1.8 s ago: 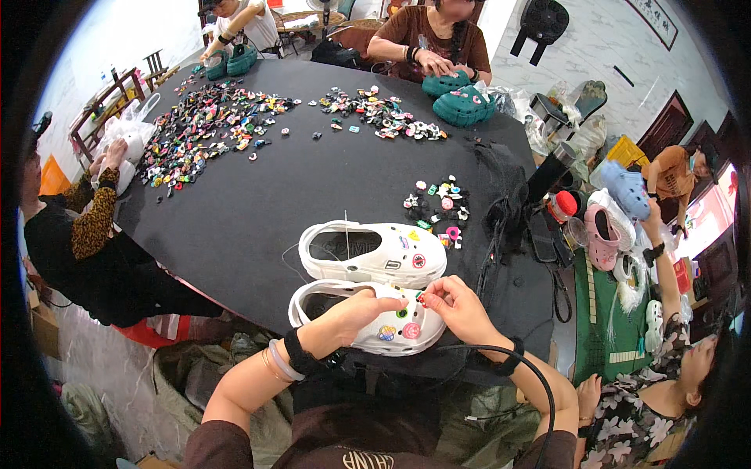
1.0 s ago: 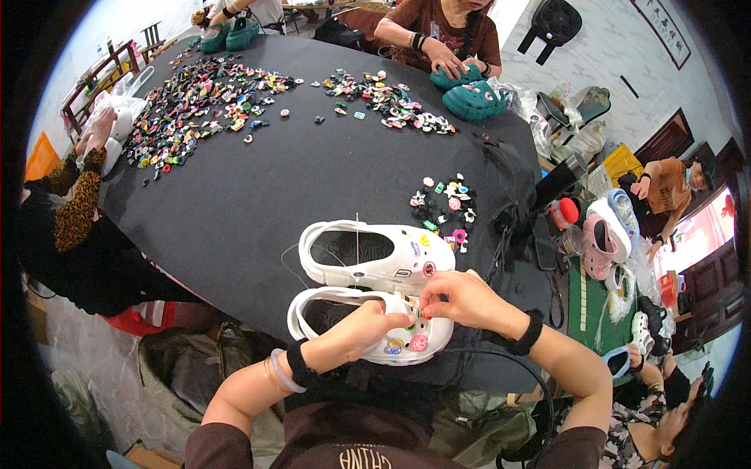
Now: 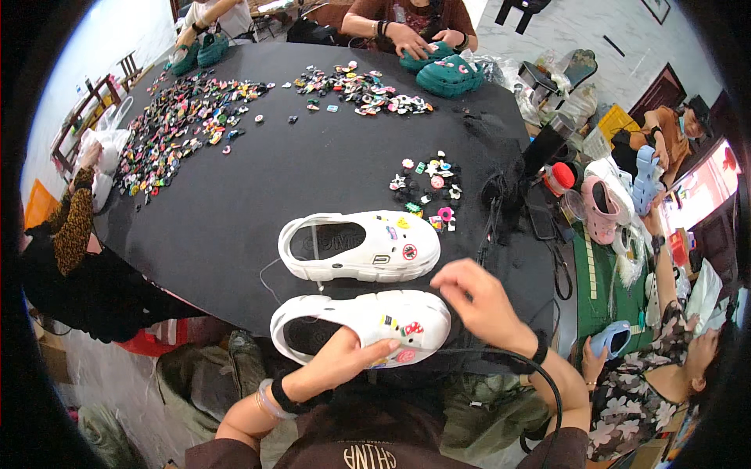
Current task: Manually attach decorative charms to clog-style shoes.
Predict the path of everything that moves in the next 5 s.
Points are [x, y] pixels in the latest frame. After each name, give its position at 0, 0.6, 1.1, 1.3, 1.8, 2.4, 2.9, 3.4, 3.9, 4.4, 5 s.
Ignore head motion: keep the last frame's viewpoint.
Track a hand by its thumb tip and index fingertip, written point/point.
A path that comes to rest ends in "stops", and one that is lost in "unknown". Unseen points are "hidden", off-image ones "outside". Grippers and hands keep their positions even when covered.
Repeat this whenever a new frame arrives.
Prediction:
red-brown figure charm: hidden hidden hidden hidden hidden hidden hidden hidden hidden [442, 144] [397, 143]
left hand: [398, 341]/[400, 313] [396, 353]/[399, 326] [398, 355]/[401, 325] [399, 355]/[399, 324] [399, 353]/[401, 322] [391, 346]/[391, 319] [395, 346]/[394, 317] [398, 355]/[405, 337] stops
right hand: [446, 290]/[440, 282] [464, 197]/[458, 180] [467, 192]/[462, 191] [455, 183]/[452, 175] [438, 178]/[442, 173] [524, 235]/[525, 234] [495, 154]/[495, 150] [454, 185]/[457, 183] [441, 158]/[440, 154] [450, 149]/[442, 146] [435, 160]/[435, 162]

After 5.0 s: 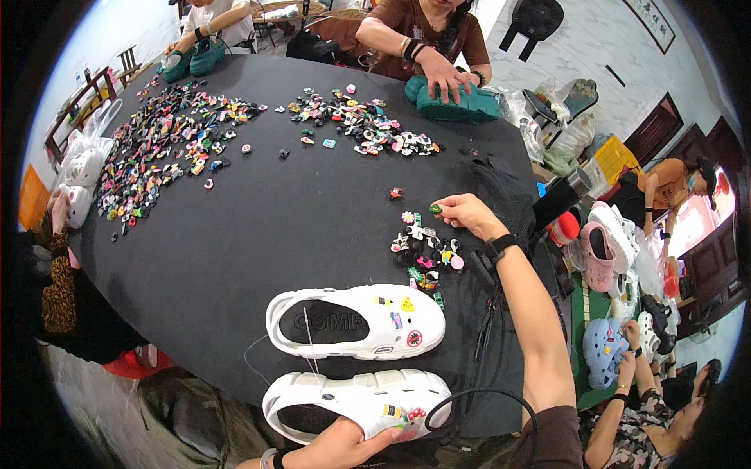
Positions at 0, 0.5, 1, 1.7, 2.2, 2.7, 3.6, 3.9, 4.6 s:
bright pink charm: [425, 263] [425, 263] [425, 263] [425, 263] [425, 263] [426, 244] [414, 203] stops
pale pink oval charm: [456, 261] [456, 261] [456, 261] [456, 261] hidden hidden [445, 252] [444, 224] [442, 219]
right hand: [435, 210]/[434, 211] [446, 213]/[443, 209] [421, 224]/[423, 218] [444, 227]/[441, 223] [407, 237]/[404, 235] [426, 257]/[427, 241] [452, 254]/[451, 247] [450, 232]/[456, 224] [446, 257]/[454, 249]

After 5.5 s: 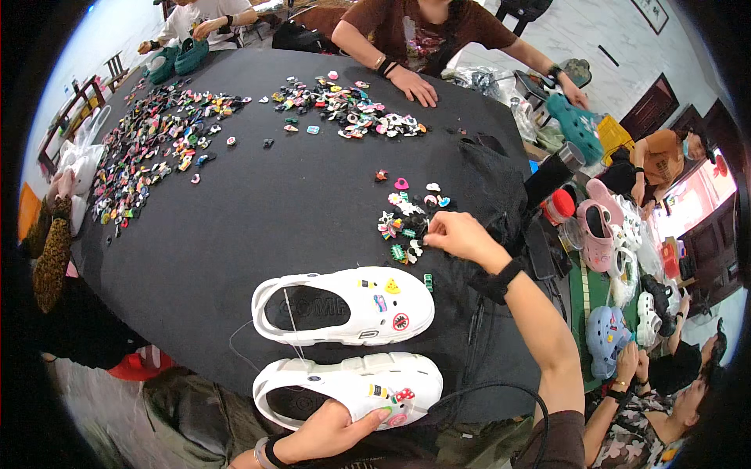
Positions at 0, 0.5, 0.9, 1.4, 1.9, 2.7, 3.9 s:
white clog with mushroom and pink charms: [349, 392] [350, 392] [349, 390] [347, 391] [346, 391] [347, 366] [558, 374]
white clog with yellow and round red charms: [344, 306] [344, 306] [344, 306] [344, 306] [344, 306] [351, 297] [547, 313]
red mushroom charm: [405, 395] [405, 395] [405, 395] [405, 395] [405, 395] [386, 354] [598, 362]
left hand: [382, 416]/[389, 396] [385, 418]/[391, 395] [384, 416]/[390, 394] [385, 417]/[391, 391] [385, 408]/[387, 392] [302, 343]/[298, 325] [547, 356]/[544, 339]
right hand: [428, 239]/[436, 233] [448, 223]/[445, 219] [421, 253]/[417, 239] [414, 256]/[410, 247] [454, 305]/[449, 299] [456, 414]/[442, 406] [552, 393]/[548, 384]

